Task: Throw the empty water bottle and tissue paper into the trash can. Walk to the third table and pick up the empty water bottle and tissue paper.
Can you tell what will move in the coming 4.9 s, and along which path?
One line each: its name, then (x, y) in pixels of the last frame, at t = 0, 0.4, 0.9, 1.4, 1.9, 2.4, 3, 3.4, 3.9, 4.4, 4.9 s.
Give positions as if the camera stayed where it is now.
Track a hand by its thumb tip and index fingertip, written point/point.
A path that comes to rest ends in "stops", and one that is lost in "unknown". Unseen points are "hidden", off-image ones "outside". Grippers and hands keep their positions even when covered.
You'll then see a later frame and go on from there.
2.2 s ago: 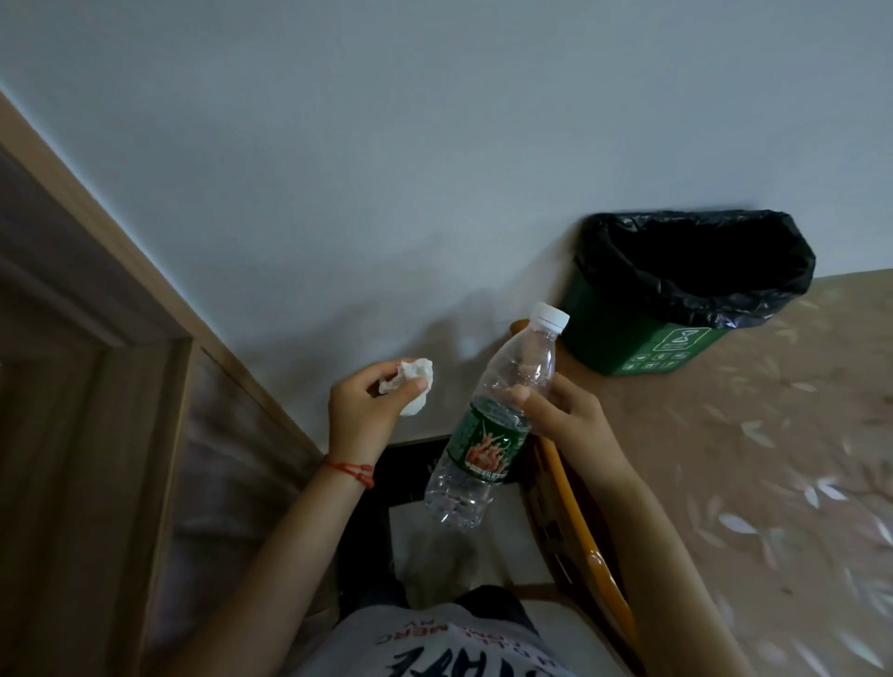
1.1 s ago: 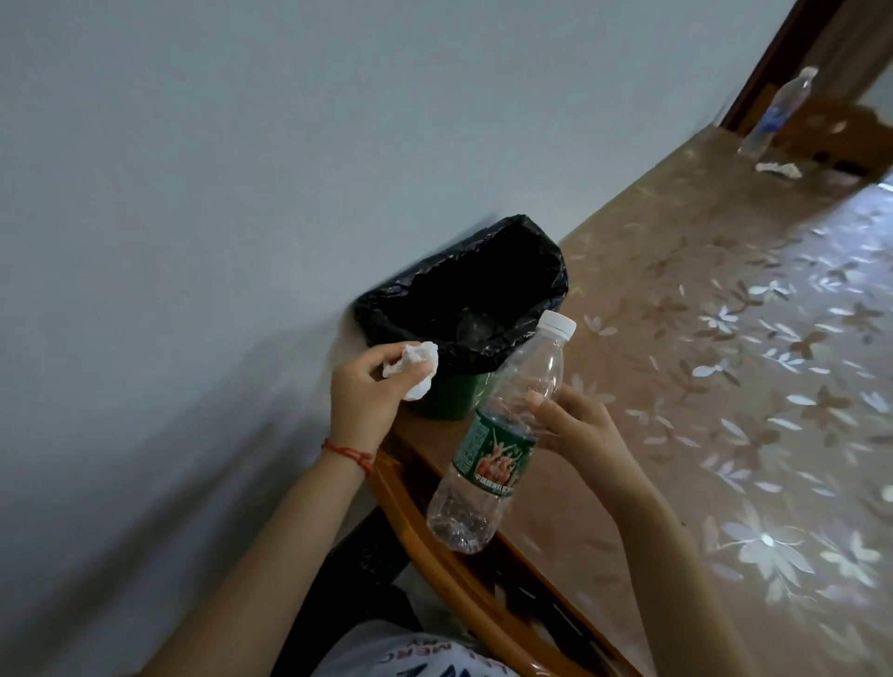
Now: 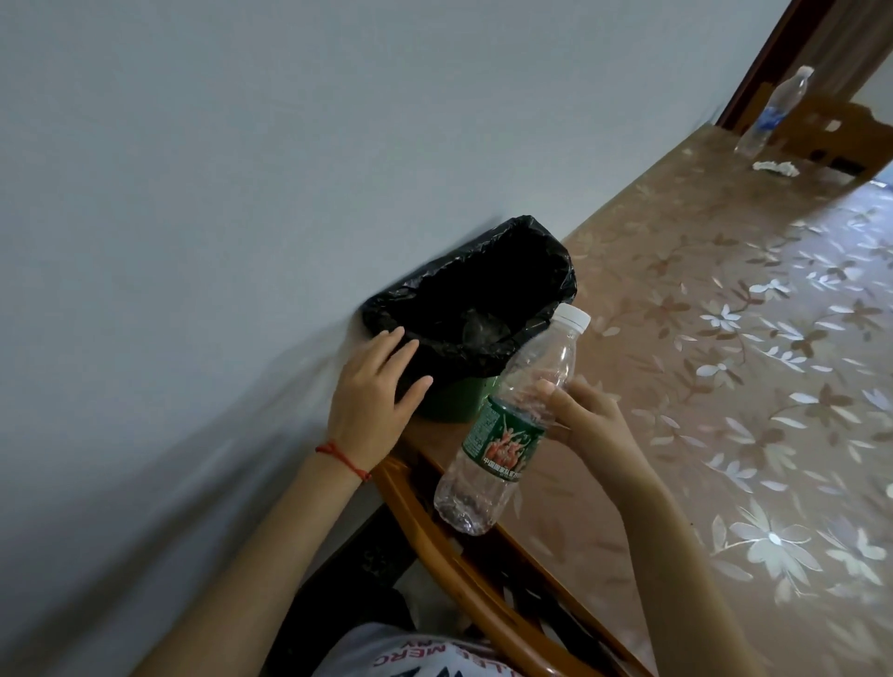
clear plastic bottle with green label: (511, 423) (507, 342) (529, 240) (494, 305) (489, 317) (489, 317) hidden hidden hidden hidden hidden
left hand: (429, 374)/(413, 346) (412, 410)/(391, 397) (413, 410)/(395, 400) (421, 414)/(401, 396) (460, 441)/(449, 411) (536, 487)/(531, 444) outside/(789, 666) outside outside outside unknown
right hand: (543, 387)/(523, 380) (530, 304)/(516, 316) (542, 193)/(542, 222) (516, 263)/(551, 257) (528, 430)/(561, 396) (620, 532)/(667, 512) outside outside outside unknown

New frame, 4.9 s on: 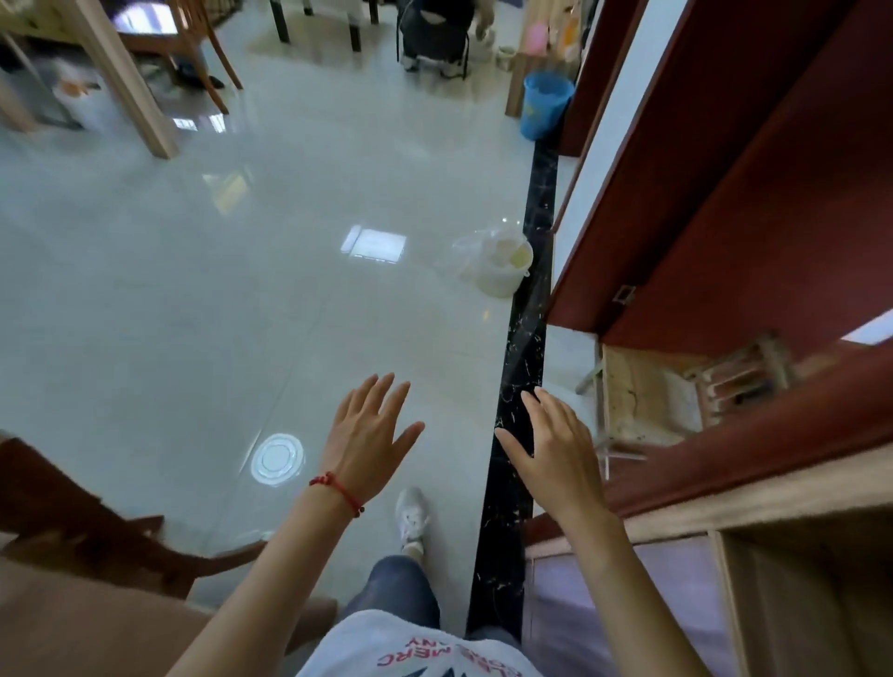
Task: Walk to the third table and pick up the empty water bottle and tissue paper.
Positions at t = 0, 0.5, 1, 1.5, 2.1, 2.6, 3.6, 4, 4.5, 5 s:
left hand: (423, 418)/(400, 397) (411, 222)/(395, 233) (353, 187)/(335, 195) (273, 178)/(262, 216) (167, 196)/(149, 221) (3, 164)/outside outside outside outside outside
right hand: (500, 426)/(525, 390) (465, 241)/(485, 222) (400, 168)/(409, 165) (318, 157)/(317, 160) (203, 165)/(198, 159) (61, 129)/(60, 122) outside outside outside outside

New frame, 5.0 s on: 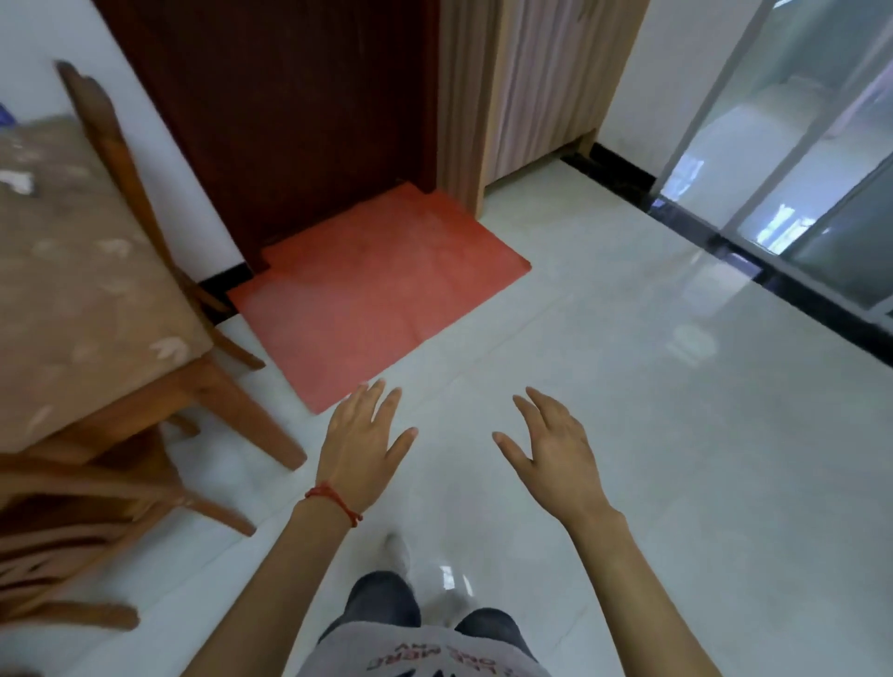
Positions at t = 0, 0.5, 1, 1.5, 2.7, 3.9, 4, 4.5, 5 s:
left hand: (416, 415)/(392, 397) (308, 303)/(293, 316) (267, 218)/(256, 242) (255, 135)/(242, 163) (147, 39)/(143, 71) (20, 93)/(2, 113) (14, 96)/outside (9, 114)/outside (9, 137)/(18, 174)
right hand: (499, 430)/(517, 400) (380, 310)/(400, 295) (329, 216)/(346, 214) (310, 130)/(315, 119) (179, 35)/(180, 32) outside outside outside outside

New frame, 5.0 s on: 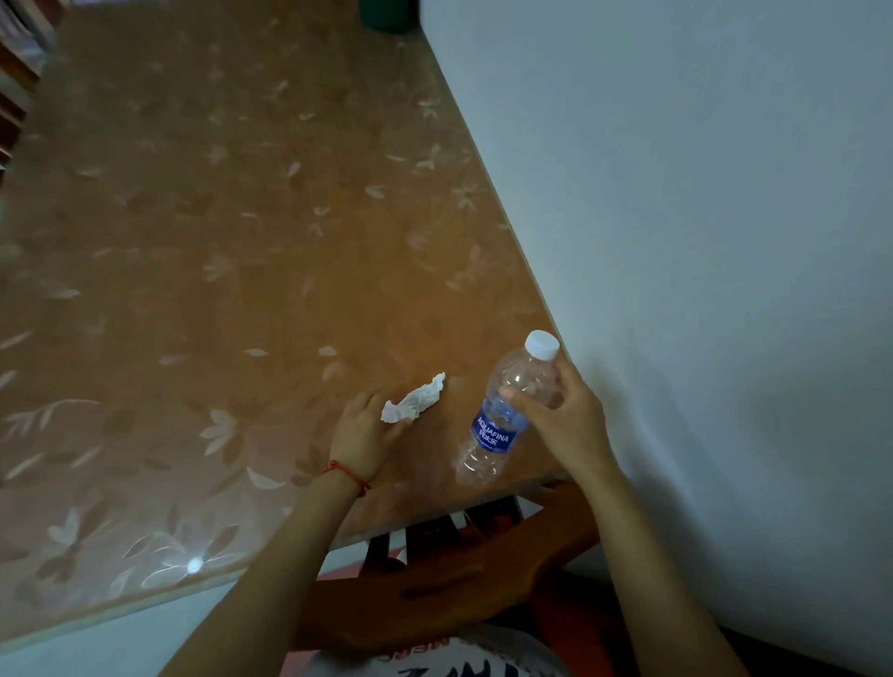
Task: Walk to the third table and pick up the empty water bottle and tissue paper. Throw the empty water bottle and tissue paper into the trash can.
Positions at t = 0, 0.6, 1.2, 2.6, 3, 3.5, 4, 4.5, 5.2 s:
clear plastic bottle with blue label: (507, 410) (510, 423) (462, 423) (69, 602) outside outside outside outside outside
elongated crumpled white tissue: (414, 401) (420, 398) (346, 395) outside outside outside outside outside outside
left hand: (414, 418)/(388, 410) (405, 402)/(403, 418) (351, 408)/(350, 403) outside outside outside outside outside outside
right hand: (503, 385)/(536, 346) (511, 396)/(547, 358) (454, 397)/(483, 363) outside outside outside outside outside outside

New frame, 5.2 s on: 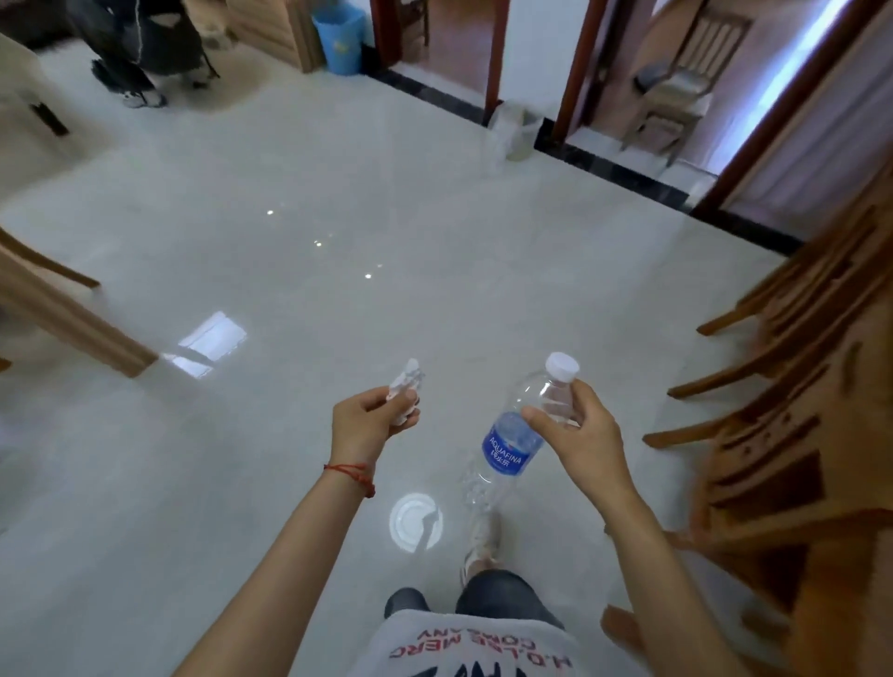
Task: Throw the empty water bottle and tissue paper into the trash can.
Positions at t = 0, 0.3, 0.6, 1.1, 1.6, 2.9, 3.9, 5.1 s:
clear plastic bottle with blue label: (519, 433) (623, 373) (682, 322) (697, 176) (740, 107) (842, 16) outside outside
elongated crumpled white tissue: (406, 382) (526, 304) (596, 250) (631, 131) (682, 72) outside outside outside
left hand: (413, 394)/(415, 394) (530, 316)/(533, 315) (597, 262)/(601, 261) (631, 141)/(634, 137) (682, 80)/(685, 77) outside outside outside
right hand: (524, 407)/(544, 378) (636, 351)/(659, 338) (701, 300)/(720, 298) (715, 155)/(733, 161) (758, 87)/(776, 93) outside/(870, 14) outside outside

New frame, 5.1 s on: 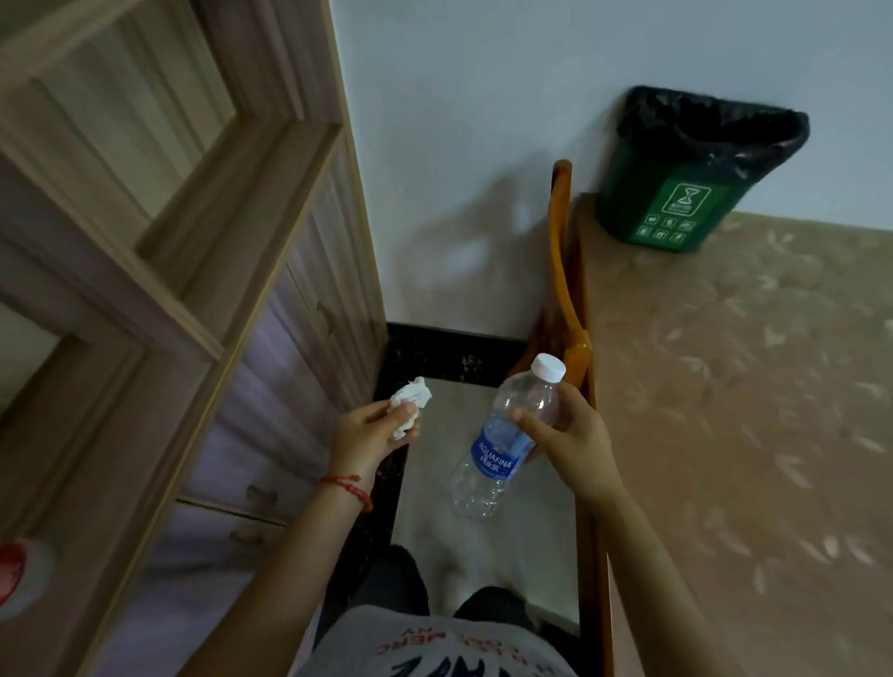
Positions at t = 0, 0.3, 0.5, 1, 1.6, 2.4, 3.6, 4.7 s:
clear plastic bottle with blue label: (505, 438) (486, 344) (477, 286) (493, 198) (551, 139) (629, 121) (705, 118) (699, 106)
elongated crumpled white tissue: (409, 399) (415, 301) (417, 242) (440, 167) (516, 94) (595, 106) (594, 113) (693, 85)
left hand: (412, 405)/(418, 409) (417, 306)/(420, 306) (417, 247)/(419, 243) (440, 169)/(439, 166) (514, 101)/(517, 95) (591, 108)/(595, 107) (592, 117)/(595, 112) (701, 75)/(693, 93)
right hand: (512, 410)/(528, 383) (495, 312)/(510, 295) (486, 256)/(501, 239) (503, 163)/(517, 156) (575, 105)/(585, 102) (670, 91)/(679, 82) (726, 84)/(738, 113) (609, 171)/(641, 171)

